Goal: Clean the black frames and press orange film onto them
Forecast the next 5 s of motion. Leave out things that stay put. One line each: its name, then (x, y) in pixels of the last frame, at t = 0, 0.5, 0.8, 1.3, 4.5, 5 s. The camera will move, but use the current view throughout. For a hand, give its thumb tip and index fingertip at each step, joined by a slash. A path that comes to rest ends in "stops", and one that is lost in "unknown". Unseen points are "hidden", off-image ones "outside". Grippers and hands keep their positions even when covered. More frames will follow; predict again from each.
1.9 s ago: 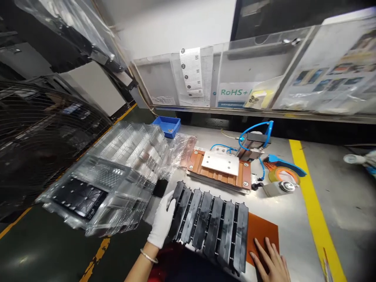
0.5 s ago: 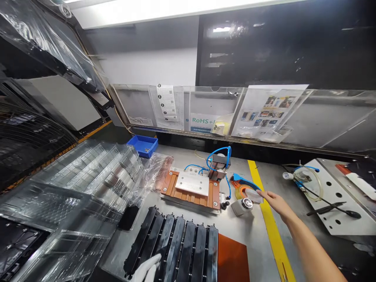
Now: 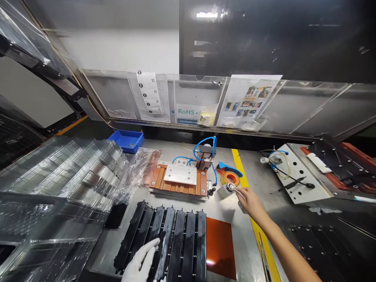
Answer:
white wiping cloth: (239, 190) (234, 191) (165, 246) (152, 252) (235, 177) (229, 178)
large orange film sheet: (220, 247) (220, 247) (220, 247) (220, 247) (220, 247) (218, 238)
left hand: (150, 249)/(156, 241) (125, 268)/(133, 257) outside (148, 277)/outside (150, 249)/(152, 233) (122, 245)/(122, 235)
right hand: (233, 191)/(234, 189) (234, 197)/(229, 190) (181, 253)/(162, 247) (161, 260)/(146, 257) (232, 176)/(233, 176) (221, 249)/(221, 237)

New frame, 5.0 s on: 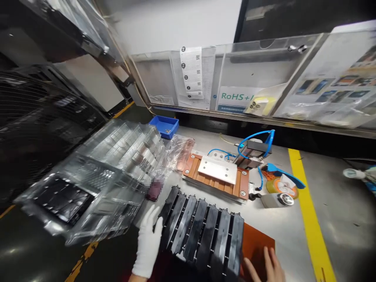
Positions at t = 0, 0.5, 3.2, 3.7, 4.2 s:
large orange film sheet: (257, 247) (270, 256) (155, 201) (156, 194) (156, 194)
left hand: (160, 217)/(160, 208) (216, 247)/(220, 229) (145, 200)/(145, 190) (181, 203)/(186, 198) (202, 200)/(202, 204)
right hand: (259, 260)/(259, 246) (265, 274)/(274, 254) unknown

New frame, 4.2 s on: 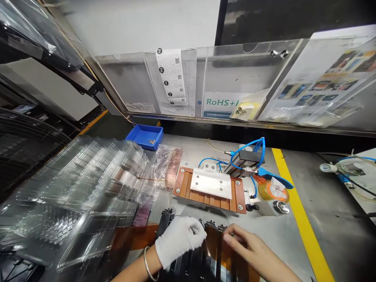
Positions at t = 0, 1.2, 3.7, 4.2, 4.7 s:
orange film strip: (215, 243) (211, 183) (215, 188) (215, 188) hidden
black plastic frame: hidden hidden (206, 214) (212, 194) (213, 185)
left hand: (200, 233)/(201, 239) (193, 180)/(190, 182) (208, 222)/(198, 214) (211, 209)/(209, 207) (216, 201)/(218, 194)
right hand: (224, 235)/(226, 242) (229, 182)/(232, 193) unknown

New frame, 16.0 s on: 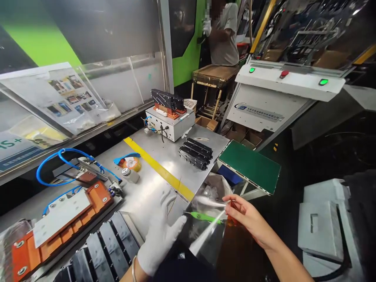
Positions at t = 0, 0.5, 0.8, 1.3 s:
orange film strip: (230, 219) (217, 215) (199, 199) (181, 199)
clear film liner: (206, 225) (197, 215) (177, 204) (171, 204)
left hand: (181, 216)/(175, 198) (194, 239)/(198, 249) (192, 218)/(193, 224) (197, 225)/(197, 225)
right hand: (225, 205)/(222, 201) (211, 193)/(209, 191) (205, 220)/(202, 212) (200, 231)/(197, 228)

